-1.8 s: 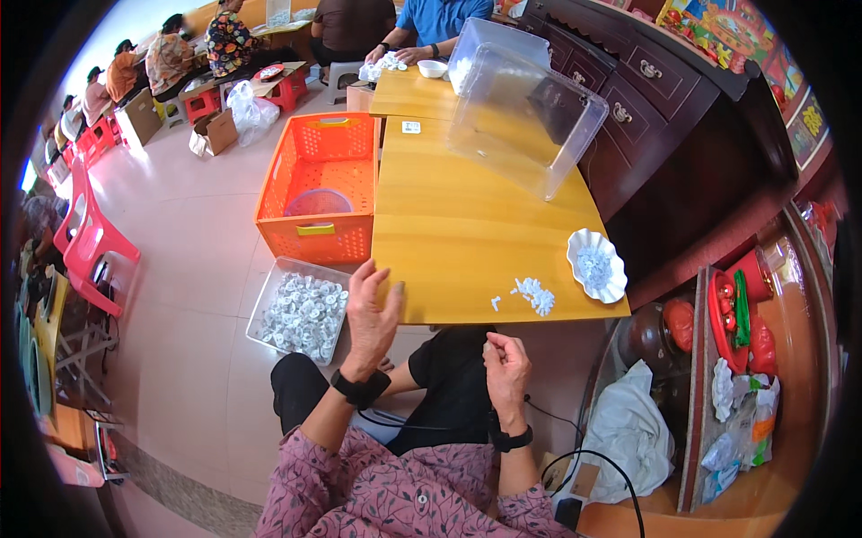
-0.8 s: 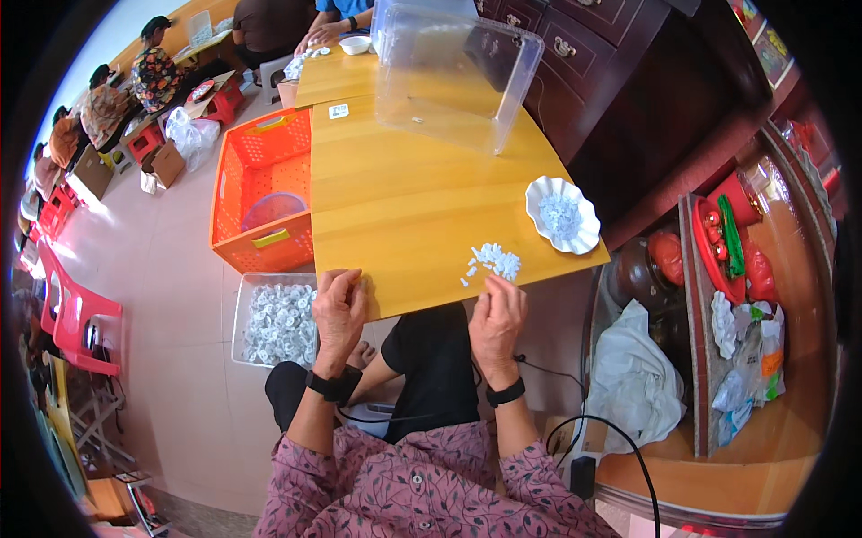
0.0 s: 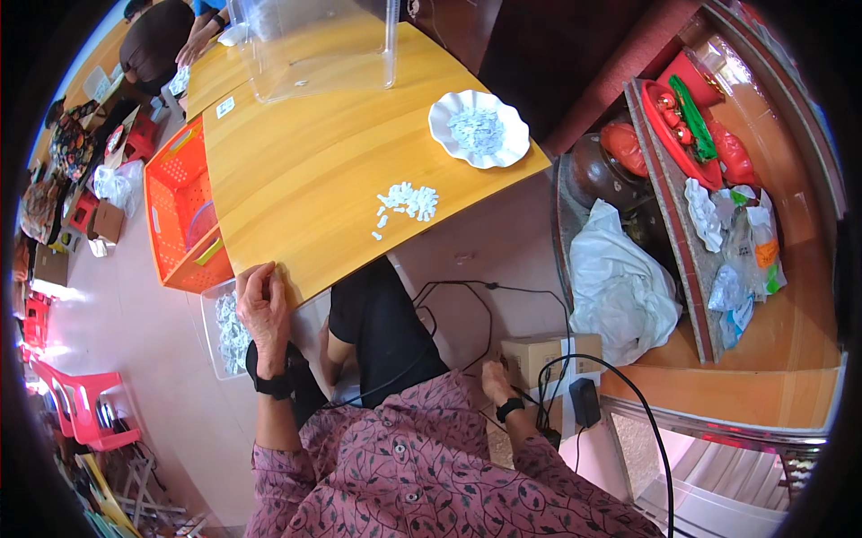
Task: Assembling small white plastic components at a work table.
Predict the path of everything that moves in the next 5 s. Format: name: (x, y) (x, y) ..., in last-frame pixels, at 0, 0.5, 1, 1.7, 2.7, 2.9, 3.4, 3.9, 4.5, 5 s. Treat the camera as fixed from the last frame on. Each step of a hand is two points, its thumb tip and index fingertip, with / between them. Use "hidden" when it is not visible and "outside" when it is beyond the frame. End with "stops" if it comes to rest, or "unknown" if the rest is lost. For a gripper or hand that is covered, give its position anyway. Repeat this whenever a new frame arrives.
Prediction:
left hand: (274, 274)/(271, 264) (270, 279)/(267, 272) (275, 282)/(272, 274) (282, 280)/(278, 272) (283, 282)/(280, 273) (284, 283)/(280, 275) (285, 284)/(281, 274) (284, 284)/(282, 275) (287, 280)/(283, 272) (268, 247)/(266, 242)
right hand: (487, 373)/(486, 370) (478, 370)/(478, 374) (476, 344)/(476, 339) (495, 179)/(492, 180) (508, 174)/(499, 180) (510, 187)/(514, 195) (491, 156)/(490, 146) (492, 149)/(488, 141) (473, 152)/(473, 145) (333, 234)/(331, 230)

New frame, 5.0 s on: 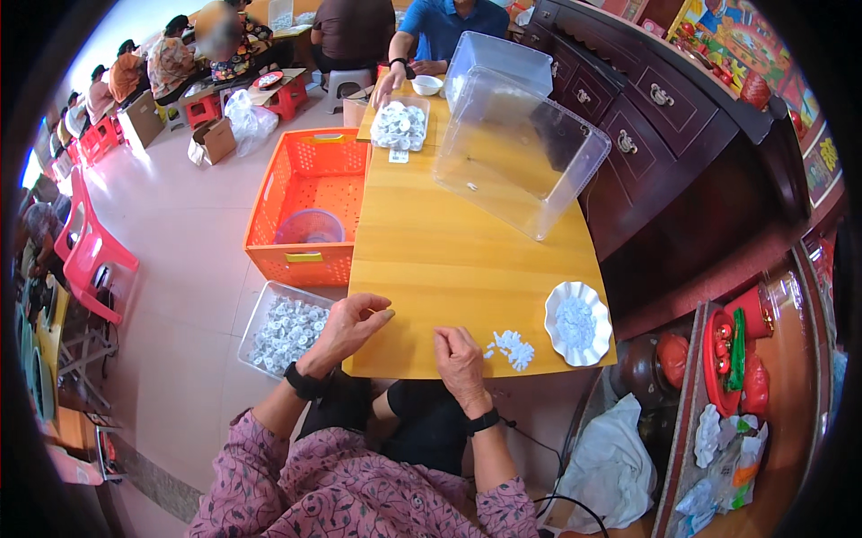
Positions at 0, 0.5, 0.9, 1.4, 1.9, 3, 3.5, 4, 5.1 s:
small clear rectangular tray: (400, 125) (400, 125) (400, 125) (407, 110) (387, 121) (442, 262) (466, 270) (487, 284) (486, 267)
batch of round white plastic parts: (399, 125) (399, 125) (399, 125) (406, 110) (387, 122) (436, 259) (460, 269) (477, 289) (489, 288)
left hand: (387, 313)/(382, 305) (373, 214)/(377, 219) (383, 150)/(381, 160) (393, 137)/(378, 142) (382, 174)/(378, 169) (394, 287)/(376, 252) (422, 293)/(408, 254) (433, 301)/(424, 262) (444, 301)/(451, 271)
right hand: (441, 336)/(441, 331) (437, 338)/(440, 339) (441, 338)/(445, 336) (442, 346)/(446, 341) (447, 342)/(451, 338) (421, 333)/(464, 304) (423, 330)/(474, 300) (425, 328)/(480, 299) (431, 325)/(473, 302)

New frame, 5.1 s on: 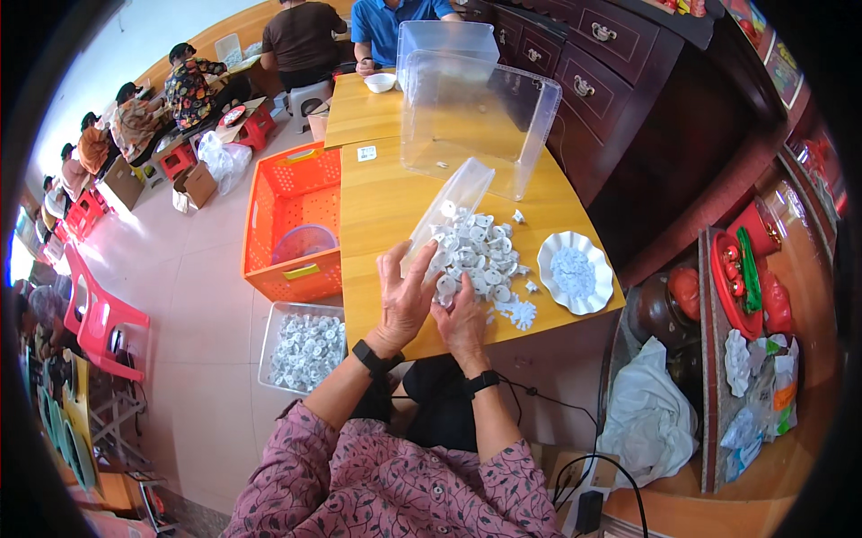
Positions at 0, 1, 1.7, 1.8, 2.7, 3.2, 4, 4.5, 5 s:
small clear rectangular tray: (446, 222) (352, 210) (344, 175) (348, 166) (357, 136) stops
left hand: (434, 276)/(431, 244) (332, 232)/(312, 233) (328, 189)/(327, 202) (332, 181)/(331, 194) (363, 202)/(367, 199) (363, 219)/(373, 225) (394, 395)/(391, 387) (393, 393)/(392, 388) (407, 390)/(403, 389)

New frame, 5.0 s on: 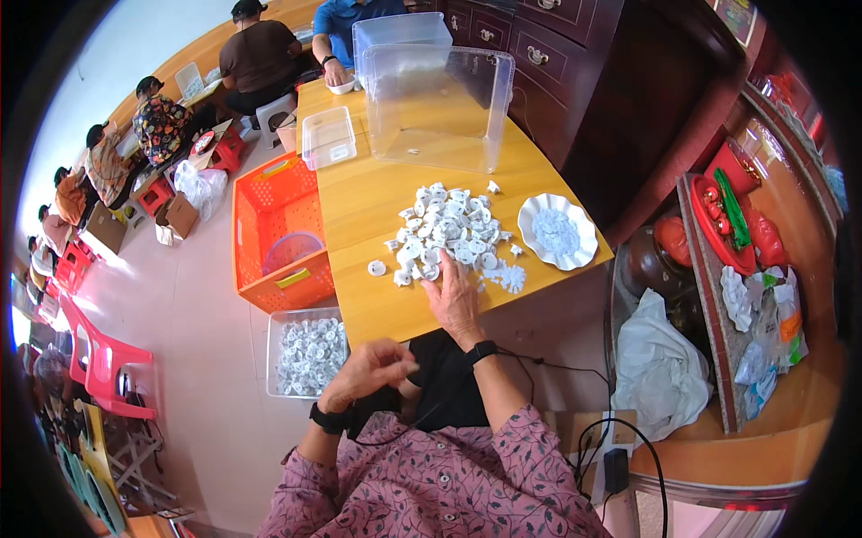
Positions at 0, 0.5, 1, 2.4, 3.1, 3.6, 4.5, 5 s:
batch of round white plastic parts: (448, 233) (448, 233) (448, 233) (435, 231) (432, 230) (432, 231) (435, 232) (426, 230)
round white plastic part: (493, 187) (493, 187) (493, 187) (493, 187) (493, 187) (475, 196) hidden hidden
left hand: (412, 371)/(408, 371) (394, 278)/(385, 270) (419, 297)/(382, 245) (418, 284)/(384, 239) stops
right hand: (424, 283)/(443, 249) (441, 294)/(452, 271) (487, 271)/(500, 249) (523, 258)/(520, 240) (510, 215)/(504, 193) (495, 206)/(476, 187) (501, 226)/(494, 211) (481, 253)/(477, 243)

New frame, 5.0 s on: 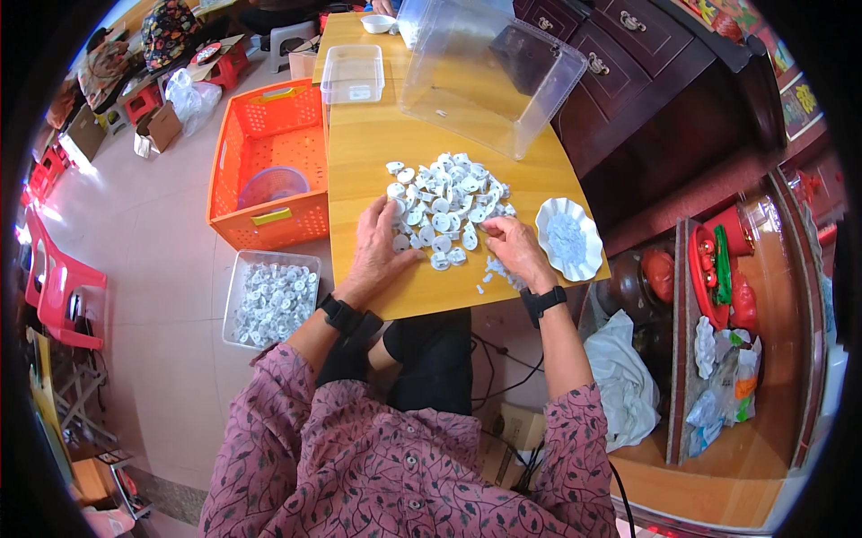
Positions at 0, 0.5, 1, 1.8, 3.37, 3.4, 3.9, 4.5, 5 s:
left hand: (418, 254)/(394, 201) (418, 255)/(393, 200) (419, 252)/(393, 199) (426, 234)/(401, 175) (357, 270)/(354, 254) (361, 269)/(357, 255) (371, 275)/(368, 262) stops
right hand: (490, 239)/(486, 227) (447, 268)/(447, 260) (448, 290)/(449, 280) (450, 349)/(456, 338) (497, 328)/(498, 319) (503, 322)/(503, 312) (520, 292)/(518, 269) (511, 282)/(505, 265) (562, 256)/(574, 249)

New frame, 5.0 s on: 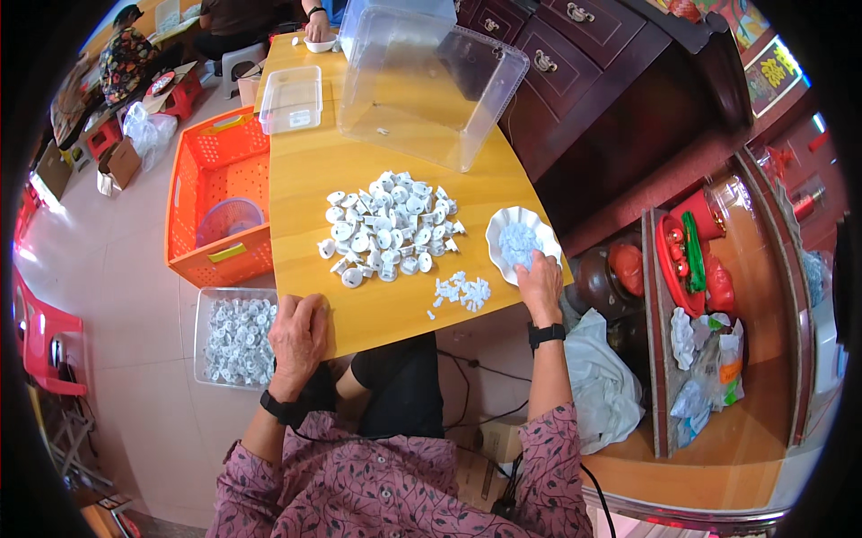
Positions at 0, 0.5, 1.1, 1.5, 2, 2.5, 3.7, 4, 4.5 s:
pinch of small white pins: hidden hidden (531, 243) (503, 262) (452, 298) (458, 293) hidden hidden hidden
pinch of small white pins: hidden hidden hidden hidden hidden hidden hidden (520, 236) (478, 257)
right hand: (521, 266)/(533, 256) (517, 249)/(528, 239) (532, 247)/(534, 243) (504, 263)/(506, 263) (457, 303)/(457, 300) (459, 296)/(462, 293) (509, 245)/(512, 234) (520, 238)/(522, 232) (487, 257)/(488, 252)

